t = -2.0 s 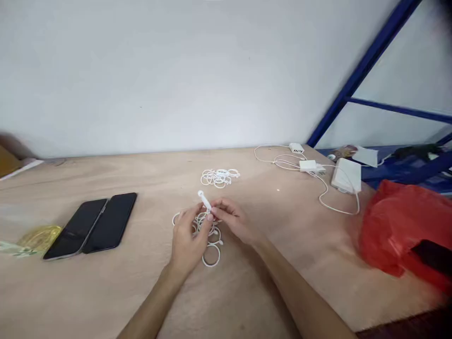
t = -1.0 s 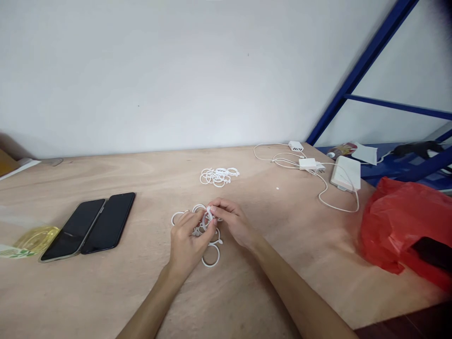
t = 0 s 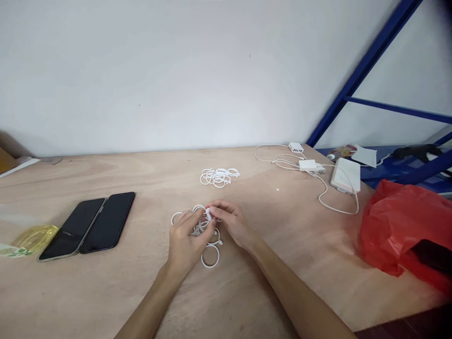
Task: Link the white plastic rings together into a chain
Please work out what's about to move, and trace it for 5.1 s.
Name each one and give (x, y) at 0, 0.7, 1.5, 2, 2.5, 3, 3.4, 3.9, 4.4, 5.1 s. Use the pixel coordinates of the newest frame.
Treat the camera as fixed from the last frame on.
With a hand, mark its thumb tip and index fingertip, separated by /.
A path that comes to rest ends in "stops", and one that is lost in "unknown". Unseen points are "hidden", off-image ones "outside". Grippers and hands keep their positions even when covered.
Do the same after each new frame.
white plastic ring: hidden hidden (231, 184) (242, 186) (234, 186) (210, 213) (206, 218) (207, 217) hidden hidden
left hand: (210, 219)/(211, 213) (208, 219)/(209, 202) (207, 221)/(212, 206) (207, 220)/(211, 207) (206, 219)/(210, 208) (213, 220)/(209, 205) (213, 221)/(209, 212) (210, 221)/(210, 214) (208, 221)/(205, 202) (209, 221)/(208, 206)
right hand: (210, 207)/(206, 210) (233, 194)/(230, 187) (230, 190)/(229, 183) (244, 188)/(245, 184) (237, 192)/(233, 188) (213, 207)/(207, 199) (211, 209)/(207, 206) (210, 207)/(209, 210) (225, 198)/(223, 191) (240, 186)/(234, 193)

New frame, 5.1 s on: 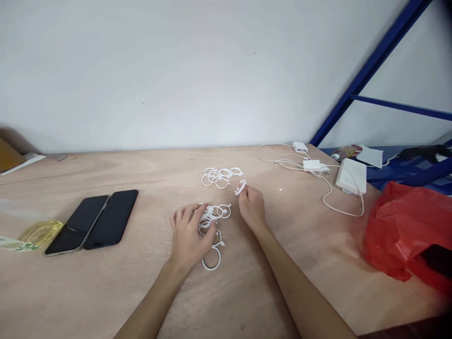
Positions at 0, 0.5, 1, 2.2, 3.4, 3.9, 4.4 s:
white plastic ring: (241, 186) (260, 190) hidden (204, 211) (207, 214) hidden hidden
white plastic ring: (239, 189) hidden hidden (269, 188) (269, 188) (268, 186) (251, 188)
right hand: (243, 186)/(237, 193) (258, 180)/(259, 197) unknown

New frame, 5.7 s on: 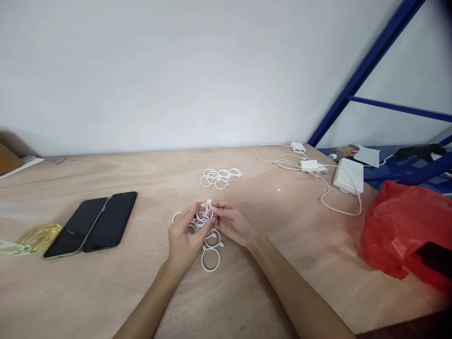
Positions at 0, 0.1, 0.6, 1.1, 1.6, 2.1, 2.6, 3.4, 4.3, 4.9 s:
white plastic ring: (221, 184) (221, 184) (221, 184) (221, 184) (221, 184) (224, 187) (216, 191) (206, 196) (200, 210) (205, 216)
right hand: (211, 209)/(212, 213) (211, 209)/(212, 214) (208, 210)/(211, 216) (213, 200)/(210, 204) (222, 195)/(217, 195) (221, 198)/(221, 192) (218, 199)/(220, 188) (213, 205)/(208, 202) (215, 199)/(213, 196) (212, 200)/(212, 207)

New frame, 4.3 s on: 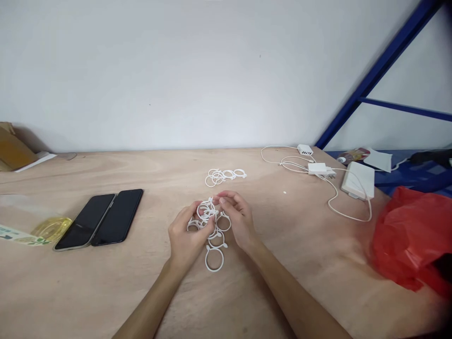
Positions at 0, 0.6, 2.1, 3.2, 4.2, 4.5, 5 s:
white plastic ring: hidden hidden (218, 189) (205, 209) (210, 212) (207, 211) hidden
left hand: (211, 215)/(204, 204) (216, 221)/(211, 206) (209, 221)/(212, 204) (209, 215)/(210, 208) (211, 219)/(214, 205) (208, 215)/(209, 203) (208, 216)/(208, 201)
right hand: (220, 199)/(218, 196) (217, 200)/(217, 207) (216, 193)/(214, 190) (210, 218)/(206, 215) (212, 203)/(210, 209) (210, 202)/(206, 205) (216, 190)/(215, 186)

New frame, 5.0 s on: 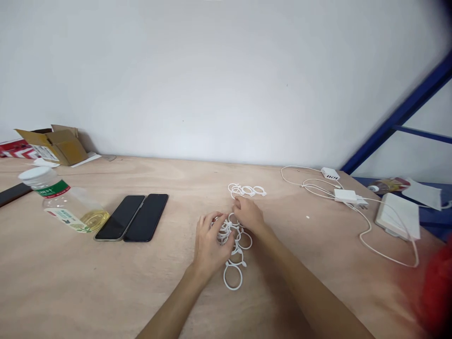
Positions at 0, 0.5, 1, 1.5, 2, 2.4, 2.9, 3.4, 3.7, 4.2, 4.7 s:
white plastic ring: (236, 195) (229, 207) (237, 221) (237, 225) (236, 227) (235, 227) hidden hidden hidden hidden hidden
white plastic ring: hidden hidden hidden hidden hidden hidden (248, 191) (248, 191) (250, 193) (261, 205) (273, 204)
white plastic ring: hidden hidden hidden hidden hidden hidden (247, 193) (247, 193) (249, 195) (255, 202) (256, 203)
left hand: (229, 230)/(230, 215) (228, 226)/(226, 212) (232, 231)/(235, 240) (234, 230)/(232, 220) (232, 232)/(235, 217) (232, 233)/(237, 223) (229, 232)/(234, 219) (230, 233)/(237, 222) stops
right hand: (236, 205)/(234, 201) (233, 214)/(231, 216) (240, 229)/(237, 231) (240, 233)/(239, 235) (241, 223)/(235, 220) (240, 221)/(235, 226) (254, 206)/(250, 207) (253, 199)/(252, 199) (257, 200)/(255, 202) (270, 208)/(268, 210) (281, 206)/(282, 209)

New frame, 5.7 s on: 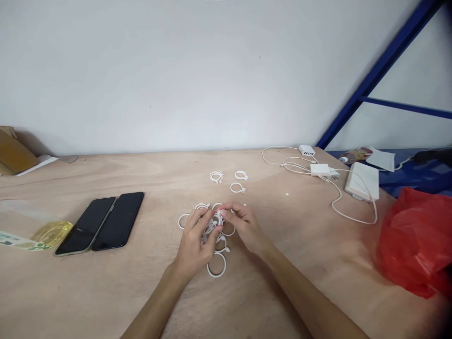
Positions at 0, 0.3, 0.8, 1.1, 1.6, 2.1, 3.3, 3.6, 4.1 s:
white plastic ring: (237, 187) (237, 187) (237, 187) (238, 188) (220, 210) (222, 222) hidden hidden hidden
white plastic ring: (241, 174) (241, 174) (241, 174) (241, 174) (241, 174) (241, 174) (241, 174) (241, 174) (256, 172)
left hand: (218, 226)/(220, 212) (218, 226)/(221, 215) (213, 230)/(220, 211) (213, 227)/(219, 213) (217, 224)/(215, 205) (222, 229)/(222, 213) (216, 228)/(219, 208) stops
right hand: (222, 210)/(217, 213) (221, 210)/(219, 217) (247, 192)/(249, 186) (244, 191)/(243, 190) (230, 211)/(227, 211) (225, 216)/(221, 215) (249, 181)/(247, 180) (247, 179)/(247, 177) (263, 175)/(259, 176)

